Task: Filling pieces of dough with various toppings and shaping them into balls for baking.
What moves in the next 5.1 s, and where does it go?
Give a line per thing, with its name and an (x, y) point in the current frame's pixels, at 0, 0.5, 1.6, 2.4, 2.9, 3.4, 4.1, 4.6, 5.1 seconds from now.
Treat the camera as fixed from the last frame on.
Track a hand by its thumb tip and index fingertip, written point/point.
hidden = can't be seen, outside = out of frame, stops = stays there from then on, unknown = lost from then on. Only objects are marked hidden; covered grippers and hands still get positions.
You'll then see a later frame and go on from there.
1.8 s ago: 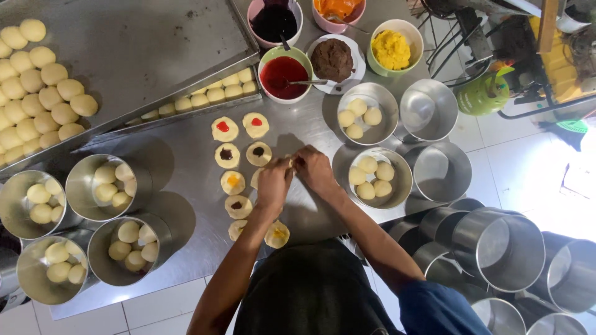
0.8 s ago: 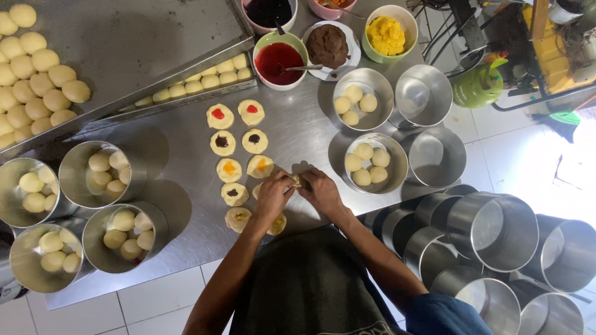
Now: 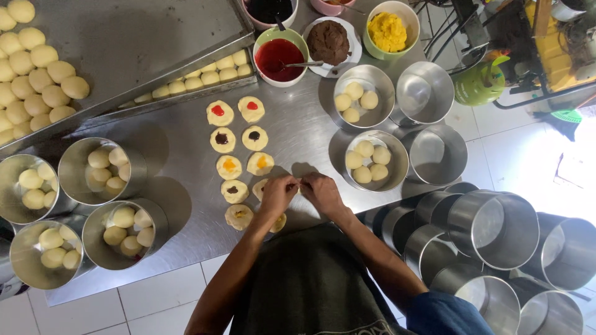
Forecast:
filled dough ball: (298, 184) (293, 184) (270, 170) (273, 180) (275, 185) (281, 183) (326, 141) (355, 113) (357, 120)
left hand: (297, 189)/(298, 184) (294, 187)/(295, 176) (223, 155)/(279, 126) (225, 154)/(286, 126) (232, 153)/(292, 127) (246, 154)/(301, 137) (259, 153)/(313, 145) (252, 159)/(302, 150) (248, 172)/(297, 162)
right hand: (302, 189)/(303, 185) (306, 186)/(304, 181) (275, 197)/(273, 182) (269, 194)/(273, 161) (275, 196)/(265, 171) (296, 196)/(279, 162) (296, 195)/(280, 184) (354, 125)/(348, 103) (356, 126)/(354, 117)

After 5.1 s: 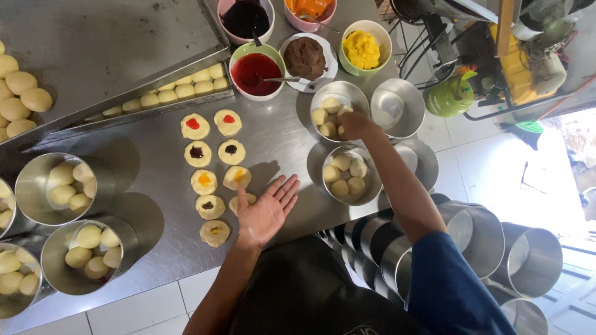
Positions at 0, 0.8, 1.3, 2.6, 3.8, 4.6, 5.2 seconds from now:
round metal baking pan: (397, 108) (397, 108) (402, 107) (278, 126) stops
round metal baking pan: (413, 166) (413, 166) (415, 167) (299, 186) stops
left hand: (233, 186)/(284, 174) (285, 188)/(305, 183) (290, 188)/(309, 186) (260, 206)/(262, 195) (258, 252)/(246, 225) (263, 236)/(254, 215) (265, 233)/(261, 228)
right hand: (342, 134)/(340, 126) (373, 109)/(368, 115) (409, 138)/(409, 131) (293, 149)/(296, 155) (271, 244)/(268, 233) (266, 235)/(261, 216) (265, 227)/(262, 222)

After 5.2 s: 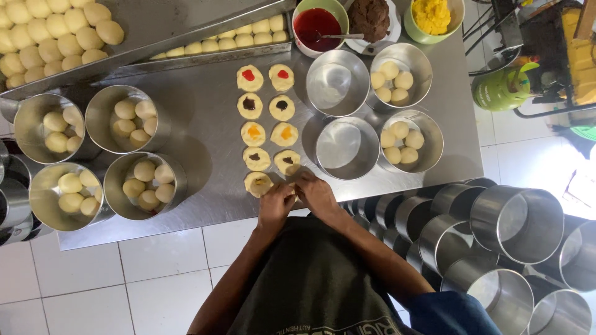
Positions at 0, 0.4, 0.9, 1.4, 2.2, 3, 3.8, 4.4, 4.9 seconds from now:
dough piece with yellow filling: (292, 193) (296, 188) (296, 187) (297, 191) (289, 175) (271, 159) (280, 166) (338, 134) (332, 132)
left hand: (297, 198)/(294, 193) (290, 202)/(296, 190) (295, 196)/(296, 180) (297, 194)/(297, 190) (261, 166)/(269, 158) (222, 136)/(285, 104) (237, 142)/(291, 108) (227, 149)/(271, 127) (276, 162)/(272, 149)
right hand: (299, 192)/(296, 186) (301, 207)/(304, 179) (299, 198)/(300, 184) (301, 195)/(304, 191) (295, 182)/(293, 182) (271, 194)/(281, 194) (275, 179)/(277, 153) (338, 142)/(338, 126) (333, 145)/(338, 123)

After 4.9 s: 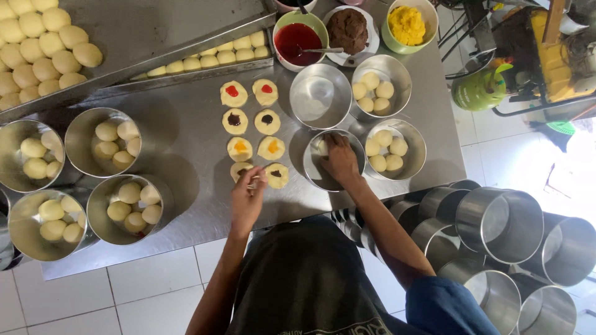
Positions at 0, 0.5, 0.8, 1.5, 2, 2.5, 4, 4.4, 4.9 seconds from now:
dough piece with chocolate filling: (276, 175) (282, 177) (278, 175) (274, 183) (277, 193) (278, 193) (275, 195) (279, 198) (258, 179)
left hand: (266, 179)/(262, 167) (278, 197)/(268, 168) (272, 185)/(269, 168) (276, 191)/(275, 180) (273, 204)/(274, 191) (279, 202)/(274, 202) (274, 200)/(272, 189) (260, 183)/(262, 177) (217, 168)/(258, 159)
right hand: (322, 159)/(326, 136) (290, 198)/(290, 173) (290, 183)/(288, 183) (279, 191)/(278, 181) (282, 203)/(283, 175) (282, 204)/(283, 190) (284, 203)/(284, 197) (284, 199)/(285, 195) (262, 191)/(261, 188)

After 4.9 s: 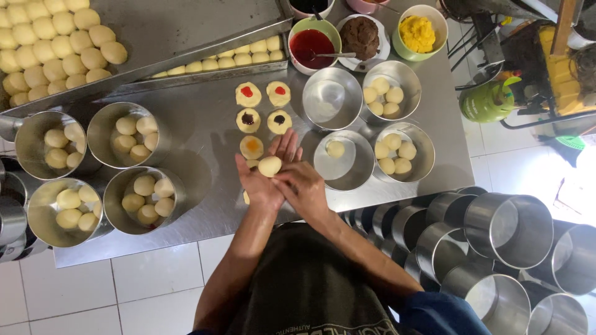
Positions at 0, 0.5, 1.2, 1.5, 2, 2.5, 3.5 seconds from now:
dough piece with chocolate filling: (270, 167) (273, 166) (279, 174) (316, 162) (349, 152) (350, 154) (352, 160)
left hand: (232, 155)/(271, 148) (224, 139)/(285, 110) (232, 143)/(296, 115) (233, 145)/(288, 120) (231, 148)/(284, 125) (271, 162)/(274, 155) (287, 171)/(278, 162)
right hand: (274, 180)/(273, 176) (274, 192)/(284, 192) (277, 188)/(274, 159) (309, 173)/(313, 147) (352, 156)/(353, 148) (351, 155)/(352, 152) (298, 154)/(296, 146)

